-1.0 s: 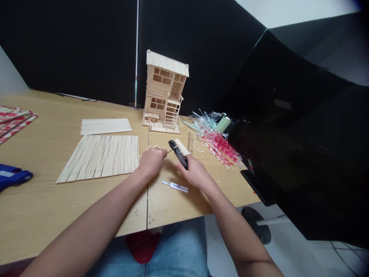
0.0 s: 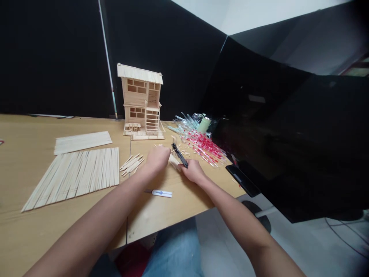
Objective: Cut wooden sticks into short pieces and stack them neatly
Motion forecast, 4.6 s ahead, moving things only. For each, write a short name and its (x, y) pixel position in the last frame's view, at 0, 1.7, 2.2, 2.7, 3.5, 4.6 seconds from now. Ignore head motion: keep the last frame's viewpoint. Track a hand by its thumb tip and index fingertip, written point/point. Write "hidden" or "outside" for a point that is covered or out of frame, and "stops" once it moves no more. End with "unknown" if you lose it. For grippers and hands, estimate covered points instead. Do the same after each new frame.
black pruning shears: (180, 155) (168, 160) (172, 155) (195, 142) (185, 146) (151, 148)
tiny wooden stick offcut: hidden outside (5, 227) hidden hidden hidden
left hand: (165, 155)/(167, 156) outside/(90, 269) (13, 227)/(5, 221) (101, 179)/(98, 178) (150, 166)/(145, 168) (140, 157)/(140, 158)
right hand: (179, 165)/(182, 168) (163, 163)/(163, 167) (168, 157)/(167, 162) (194, 137)/(188, 145) (178, 149)/(179, 154) (161, 154)/(160, 151)

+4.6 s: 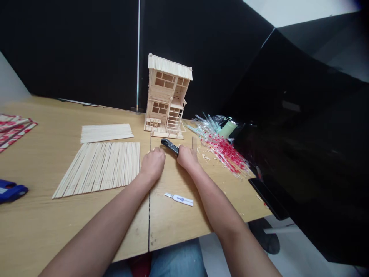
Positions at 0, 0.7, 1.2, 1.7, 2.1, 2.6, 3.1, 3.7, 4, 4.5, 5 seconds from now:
black pruning shears: (171, 147) (196, 136) (192, 140) (182, 141) (183, 140) (190, 143) (182, 158) stops
thin wooden stick: hidden (184, 143) (181, 143) (174, 143) (176, 142) (172, 140) (178, 147) (182, 146) stops
left hand: (162, 156)/(161, 156) (178, 159)/(178, 160) (177, 162)/(177, 164) (174, 161)/(174, 162) (174, 160)/(174, 162) (172, 158)/(171, 161) (171, 160)/(170, 163) (170, 161)/(168, 166) stops
right hand: (182, 154)/(180, 151) (184, 149)/(187, 146) (180, 152)/(184, 149) (174, 156)/(178, 151) (174, 154)/(178, 150) (181, 151)/(183, 152) (179, 169)/(188, 166) (184, 169)/(189, 167) (185, 169)/(189, 166) stops

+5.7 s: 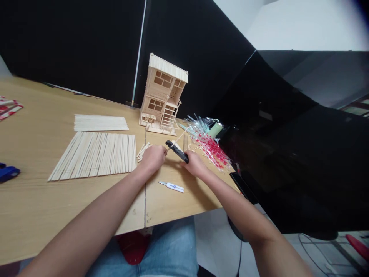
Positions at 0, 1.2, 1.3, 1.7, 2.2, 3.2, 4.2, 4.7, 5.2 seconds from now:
black pruning shears: (178, 152) (177, 149) (177, 147) (181, 138) (165, 133) (186, 116) (178, 134) (179, 135) (176, 148)
thin wooden stick: (178, 139) (180, 134) hidden hidden hidden (171, 134) (172, 143) (171, 145) (167, 146)
short wooden stick: hidden hidden (170, 149) (168, 146) (154, 144) hidden hidden hidden hidden
left hand: (165, 153)/(164, 157) (167, 153)/(165, 156) (167, 152)/(165, 155) (165, 150)/(164, 153) (147, 147)/(146, 150) (164, 146)/(164, 148) (166, 153)/(166, 156) (165, 154)/(164, 159) (162, 152)/(161, 154)
right hand: (181, 164)/(183, 157) (178, 153)/(185, 156) (178, 153)/(184, 156) (183, 148)/(183, 148) (173, 140)/(172, 138) (173, 128)/(176, 129) (166, 147)/(171, 146) (167, 147)/(171, 147) (173, 157)/(179, 157)

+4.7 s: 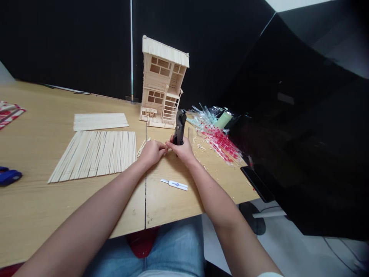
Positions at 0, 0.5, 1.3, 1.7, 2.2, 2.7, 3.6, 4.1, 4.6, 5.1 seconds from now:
black pruning shears: (180, 129) (178, 143) (177, 146) (182, 147) (184, 144) (187, 140) (200, 159) (176, 137) (174, 134) (193, 131)
short wooden stick: hidden hidden hidden hidden hidden hidden hidden (169, 143) (170, 145) (172, 150)
left hand: (166, 150)/(165, 155) (163, 148)/(162, 151) (160, 149)/(161, 151) (164, 152)/(165, 153) (168, 150)/(166, 152) (165, 148)/(164, 151) (150, 142)/(145, 145) (167, 148)/(165, 150) (168, 151)/(166, 153) (172, 155)/(172, 157)
right hand: (167, 143)/(172, 142) (175, 153)/(182, 152) (178, 156)/(184, 155) (183, 156)/(187, 157) (182, 152)/(190, 154) (184, 148)/(191, 156) (209, 170)/(208, 167) (184, 149)/(184, 145) (180, 148)/(181, 144) (179, 144)/(182, 141)

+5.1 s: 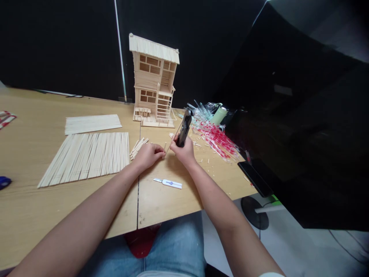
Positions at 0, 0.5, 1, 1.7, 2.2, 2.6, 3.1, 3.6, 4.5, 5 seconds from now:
black pruning shears: (184, 129) (183, 130) (175, 133) (177, 131) (175, 145) (171, 148) (171, 149) (173, 149) (167, 125) (136, 129)
thin wooden stick: (175, 136) (172, 135) (169, 139) (165, 128) (165, 129) (172, 135) (174, 137) (175, 137) (141, 134) (148, 131)
short wooden stick: (165, 148) (166, 149) (164, 146) (162, 142) (159, 140) (162, 147) (163, 148) (163, 148) (156, 142) (153, 143)
left hand: (165, 154)/(165, 156) (165, 156)/(166, 157) (164, 154)/(164, 157) (162, 149)/(162, 153) (157, 146)/(157, 148) (158, 151)/(159, 153) (157, 151)/(156, 154) (156, 152)/(156, 155) (151, 148)/(150, 151) (143, 147)/(146, 151)
right hand: (171, 143)/(174, 140) (170, 142)/(173, 141) (163, 146)/(170, 146) (166, 141)/(170, 143) (171, 154)/(180, 155) (168, 158)/(180, 156) (172, 160)/(182, 159) (176, 159)/(181, 159) (169, 138)/(171, 137) (149, 133)/(146, 132)

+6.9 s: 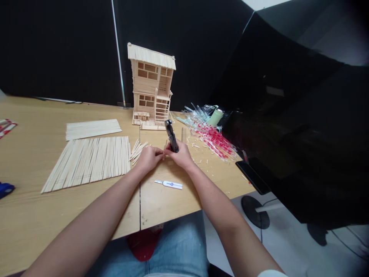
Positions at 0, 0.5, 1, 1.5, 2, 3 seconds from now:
black pruning shears: (172, 136) (176, 135) (176, 145) (173, 149) (185, 149) (181, 139)
thin wooden stick: (165, 146) (167, 145) (164, 143) (165, 146) (177, 146) hidden
short wooden stick: hidden hidden (164, 148) (163, 149) (174, 148) (151, 148)
left hand: (165, 156)/(166, 157) (165, 154)/(166, 157) (163, 153)/(164, 156) (160, 153)/(160, 157) (171, 152)/(169, 155) (146, 152)/(144, 153)
right hand: (166, 151)/(168, 149) (163, 150)/(169, 149) (173, 155)/(181, 155) (169, 161)/(181, 158) (184, 159)/(187, 162) (184, 152)/(187, 151)

